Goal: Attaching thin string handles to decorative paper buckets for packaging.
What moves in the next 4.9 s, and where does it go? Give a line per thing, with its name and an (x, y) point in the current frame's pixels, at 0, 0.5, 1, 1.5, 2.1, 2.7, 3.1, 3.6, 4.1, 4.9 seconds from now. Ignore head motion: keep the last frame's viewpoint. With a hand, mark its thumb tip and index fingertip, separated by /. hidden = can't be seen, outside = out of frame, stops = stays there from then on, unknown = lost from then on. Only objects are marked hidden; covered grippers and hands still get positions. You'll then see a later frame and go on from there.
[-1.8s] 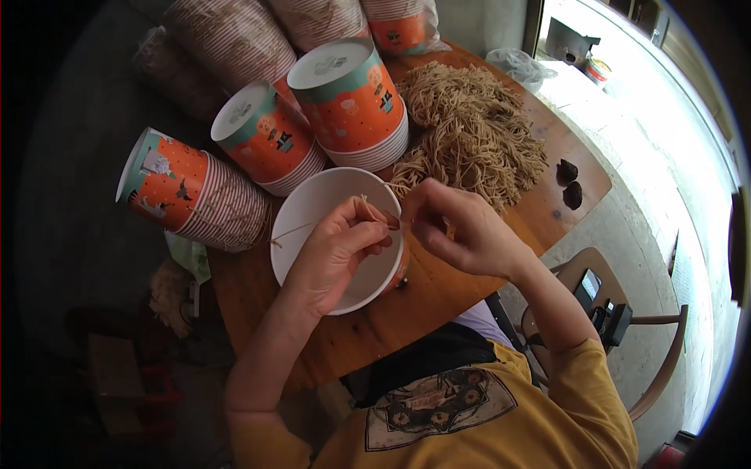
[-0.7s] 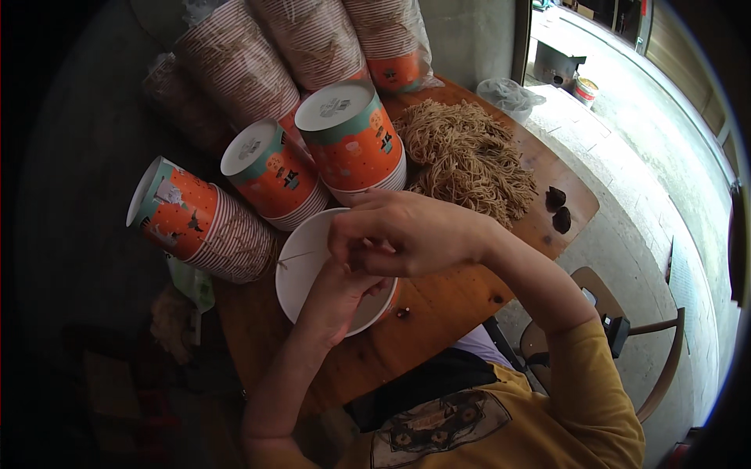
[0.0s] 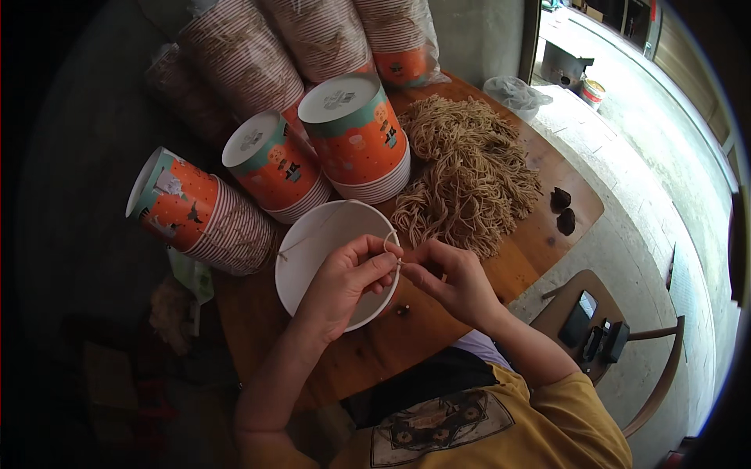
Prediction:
orange and teal paper bucket: (338, 264) (345, 261) (341, 258) (344, 260) (347, 257) stops
thin tan string: (388, 238) (394, 240) (391, 248) (395, 262) (390, 226) (380, 228) (372, 233) (383, 227) (391, 221) (393, 217)
left hand: (391, 253)/(397, 250) (395, 252)/(398, 250) (390, 260)/(390, 247) (393, 273)/(385, 251) (396, 264)/(386, 248) (385, 271)/(389, 241) (397, 267)/(395, 256) (394, 259)/(390, 254) (400, 263)/(389, 228) (401, 259)/(390, 226)
right hand: (406, 273)/(413, 268) (395, 284)/(400, 272) (408, 253)/(401, 232) (415, 261)/(421, 257) (407, 264)/(413, 251) (409, 259)/(415, 253) (408, 259)/(415, 254) (408, 262)/(413, 254) (412, 252)/(414, 245) (413, 253)/(413, 246)

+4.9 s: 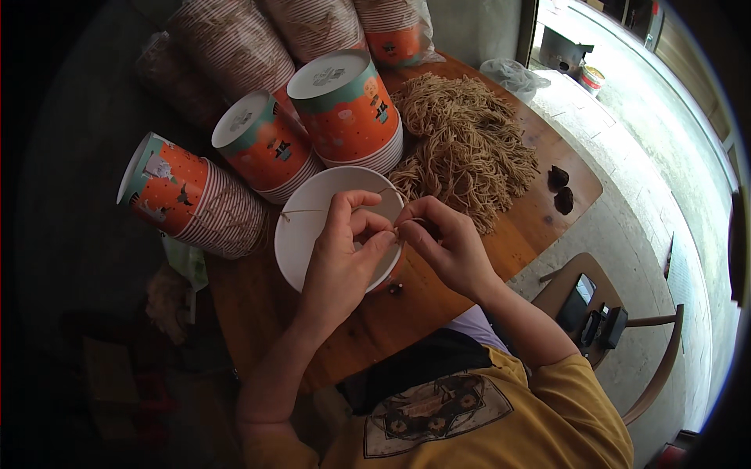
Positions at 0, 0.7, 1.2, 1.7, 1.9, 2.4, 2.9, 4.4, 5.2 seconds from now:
thin tan string: (383, 192) (384, 193) (385, 196) (384, 197) (385, 195) (390, 195) (389, 196) (377, 201) (359, 225)
left hand: (392, 235)/(380, 201) (393, 233)/(382, 205) (395, 240)/(386, 210) (396, 238)/(392, 213) (398, 236)/(391, 212) (399, 236)/(394, 209) (403, 236)/(396, 213) (392, 229)/(394, 226) (393, 232)/(391, 229)
right hand: (404, 229)/(404, 222) (414, 241)/(412, 231) (409, 244)/(411, 237) (411, 241)/(411, 233) (411, 237)/(412, 227) (417, 221)/(408, 226) (419, 215)/(410, 222) (437, 212)/(427, 217) (422, 245)/(428, 237)

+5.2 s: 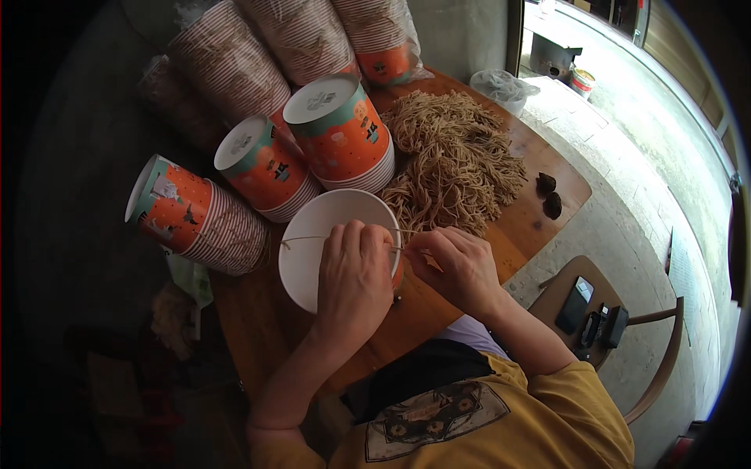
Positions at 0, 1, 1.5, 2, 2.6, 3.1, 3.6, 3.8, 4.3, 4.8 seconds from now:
orange and teal paper bucket: (340, 250) (332, 256) (333, 254) (311, 296) (127, 192) (159, 201) (164, 205) (163, 207) (166, 202) (166, 202)
orange and teal paper bucket: (262, 162) (262, 162) (262, 162) (262, 162) (262, 162) (265, 165) (248, 161) (223, 143) (256, 213) (315, 254)
thin tan string: (352, 238) (290, 230) (296, 220) hidden hidden hidden hidden hidden hidden hidden
left hand: (383, 244)/(382, 241) (376, 299)/(380, 270) (376, 307)/(379, 279) (257, 262)/(255, 229) (87, 223)/(74, 193) (129, 198)/(109, 185) (141, 208)/(119, 197) (135, 213)/(116, 202) (180, 236)/(201, 208) (347, 279)/(327, 272)
right hand: (412, 255)/(416, 247) (390, 313)/(392, 305) (377, 326)/(373, 316) (343, 295)/(330, 230) (122, 122)/(148, 136) (242, 176)/(239, 133) (222, 165)/(235, 143) (200, 143)/(214, 122) (319, 242)/(299, 167) (467, 196)/(458, 186)

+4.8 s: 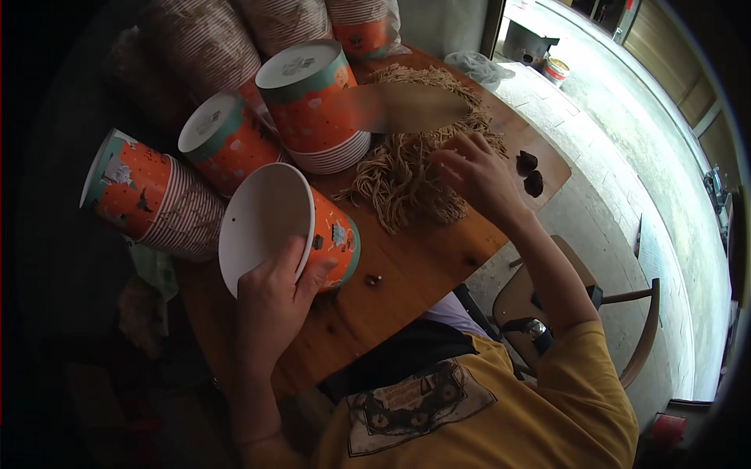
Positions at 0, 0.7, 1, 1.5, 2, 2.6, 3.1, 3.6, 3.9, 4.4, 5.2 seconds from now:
orange and teal paper bucket: (290, 232) (292, 228) (292, 228) (292, 228) (296, 225) (278, 253) (281, 237) (292, 234) stops
thin tan string: hidden (435, 253) (412, 271) (410, 282) (408, 255) (338, 252) (314, 274) (341, 264) (356, 257) (382, 247) (334, 248)
left hand: (328, 259)/(304, 252) (406, 367)/(393, 322) (342, 373)/(343, 362) (326, 371)/(320, 362) (329, 248)/(325, 221) (254, 292)/(253, 264) (284, 264)/(287, 248) (305, 259)/(308, 241) (304, 261)/(312, 233) (306, 268)/(314, 238) (321, 272)/(327, 230)
right hand: (449, 170)/(441, 160) (404, 353)/(414, 343) (376, 374)/(374, 361) (349, 362)/(349, 353) (394, 267)/(403, 267) (317, 258)/(322, 253) (324, 280)/(316, 266) (351, 271)/(343, 252) (348, 283)/(339, 268) (360, 245)/(358, 231) (341, 251)/(349, 246)

